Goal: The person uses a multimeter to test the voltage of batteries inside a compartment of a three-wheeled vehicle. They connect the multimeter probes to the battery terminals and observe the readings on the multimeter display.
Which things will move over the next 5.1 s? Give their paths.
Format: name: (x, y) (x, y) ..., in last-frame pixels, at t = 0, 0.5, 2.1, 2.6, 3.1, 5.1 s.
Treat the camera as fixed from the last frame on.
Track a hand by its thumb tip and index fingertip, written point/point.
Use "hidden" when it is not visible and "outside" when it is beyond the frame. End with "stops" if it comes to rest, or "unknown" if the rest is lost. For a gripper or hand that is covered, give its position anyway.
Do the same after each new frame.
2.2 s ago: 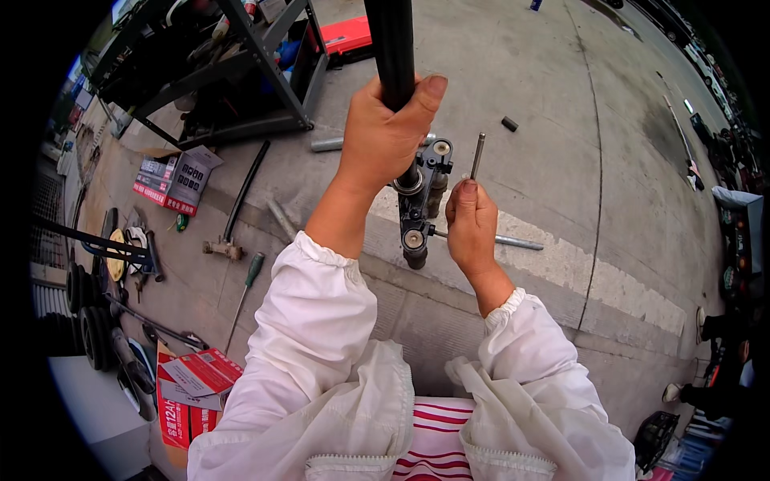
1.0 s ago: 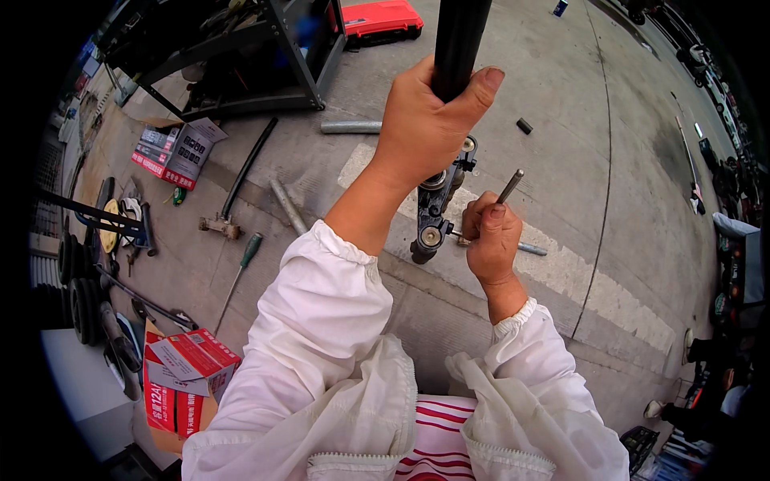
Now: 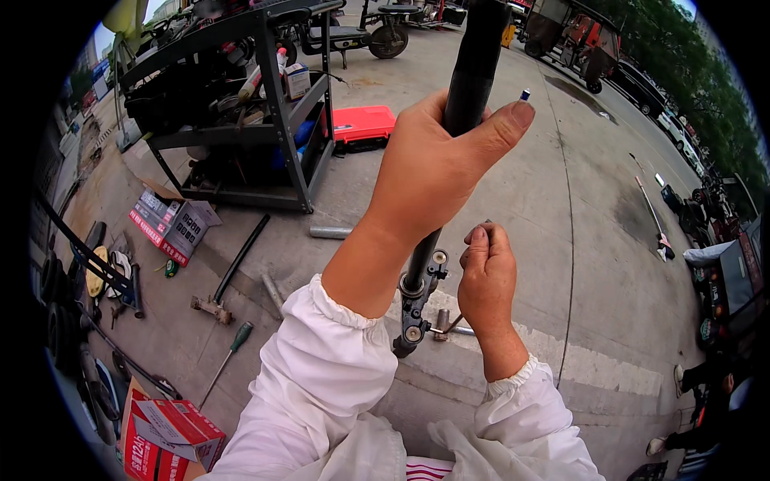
black scooter front fork: (414, 284) (412, 282) (344, 283) (309, 277) (270, 330) hidden
long metal hex key: (457, 320) (462, 292) (353, 245) (266, 281) (412, 360) hidden
left hand: (525, 111)/(494, 133) (503, 92)/(485, 129) unknown
right hand: (477, 228)/(468, 238) (468, 194)/(461, 210) (358, 263)/(358, 272) (283, 298)/(297, 303) (408, 378)/(418, 375) unknown

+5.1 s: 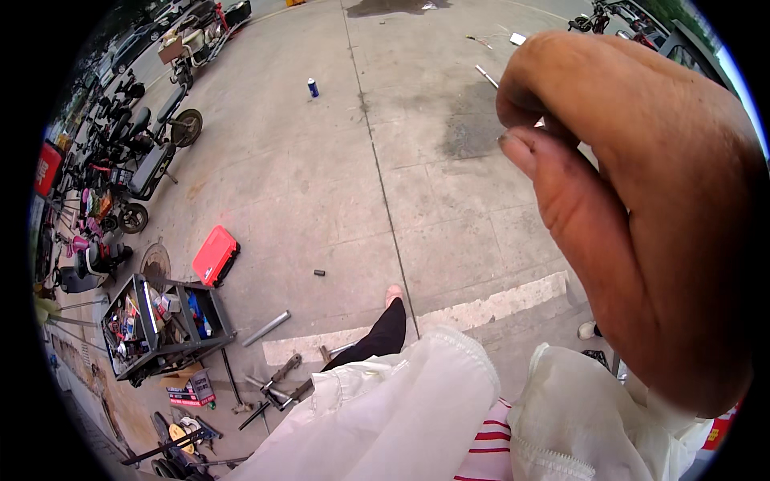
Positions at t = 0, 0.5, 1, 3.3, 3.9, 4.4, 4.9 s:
red digital multimeter: hidden hidden hidden (577, 40) (574, 50) (579, 27) outside
left hand: outside outside outside (529, 0)/(529, 1) (521, 10)/(520, 11) (527, 7)/(526, 8) outside
right hand: (470, 229)/(461, 198) outside (511, 16)/(514, 22) (572, 41)/(576, 44) (573, 60)/(578, 61) (578, 36)/(578, 42) outside/(584, 3)

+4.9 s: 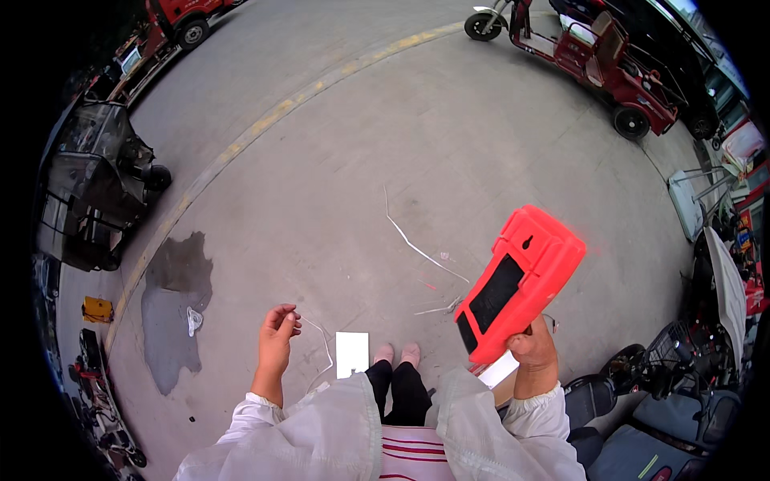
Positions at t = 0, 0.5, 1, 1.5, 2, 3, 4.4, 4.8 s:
red digital multimeter: (517, 286) (137, 339) (115, 419) (101, 416) (83, 391) hidden hidden (62, 325)
test probe with red lead: hidden hidden hidden hidden hidden hidden (159, 258) (164, 235)
test probe with black lead: hidden hidden hidden hidden hidden hidden (159, 259) (164, 236)
left hand: (292, 321)/(294, 313) (154, 372)/(142, 334) (135, 429)/(126, 416) (120, 418)/(116, 417) (105, 389)/(104, 403) (98, 420)/(101, 424) unknown
right hand: (505, 347)/(500, 290) (164, 372)/(143, 318) (126, 416)/(117, 408) (109, 403)/(101, 402) (91, 377)/(88, 371) (104, 387)/(99, 382) (120, 274)/(118, 273) (124, 244)/(124, 244)

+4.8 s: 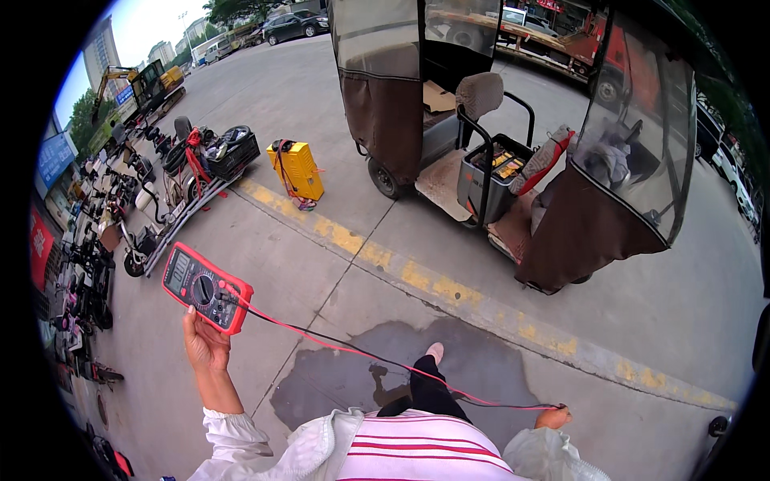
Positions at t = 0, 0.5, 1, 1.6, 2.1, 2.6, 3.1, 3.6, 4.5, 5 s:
red digital multimeter: (206, 287) (338, 196) (431, 160) (463, 164) (459, 168) (472, 146) stops
test probe with red lead: (558, 408) (533, 227) (524, 170) (511, 152) (502, 160) (500, 161) (500, 169) (507, 178) stops
test probe with black lead: (556, 406) (530, 230) (521, 173) (510, 152) (501, 159) (496, 159) (493, 157) (483, 154) stops
left hand: (190, 308)/(201, 295) (330, 195)/(326, 192) (425, 154)/(424, 156) (457, 159)/(458, 162) (452, 161)/(455, 164) (486, 157)/(494, 154) (487, 159)/(492, 157) (479, 156)/(483, 154) stops
right hand: (560, 407)/(559, 406) (543, 233)/(544, 230) (530, 175)/(531, 174) (514, 159)/(515, 151) (501, 164)/(503, 158) (495, 164)/(497, 159) (496, 171)/(499, 168) (506, 178)/(506, 180) stops

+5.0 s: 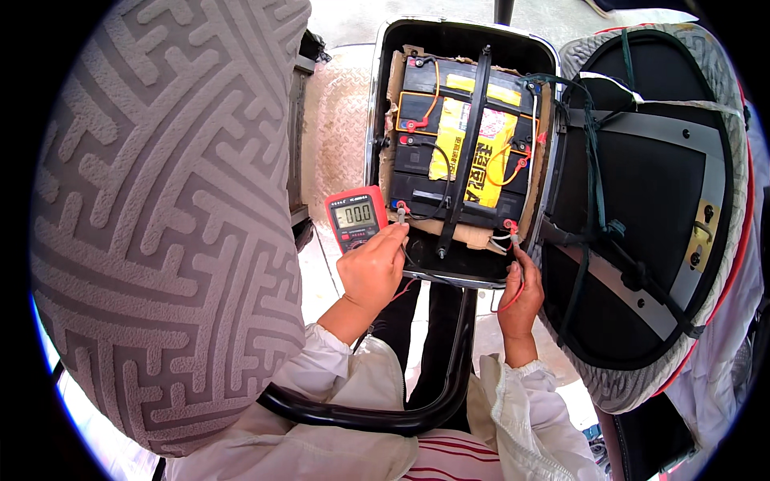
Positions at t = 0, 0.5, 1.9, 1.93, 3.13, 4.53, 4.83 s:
right hand: (518, 264)/(519, 249) (516, 257)/(516, 243) (524, 229)/(520, 225) (524, 228)/(520, 225) (518, 235)/(516, 227) (513, 244)/(515, 233) (513, 245)/(514, 234)

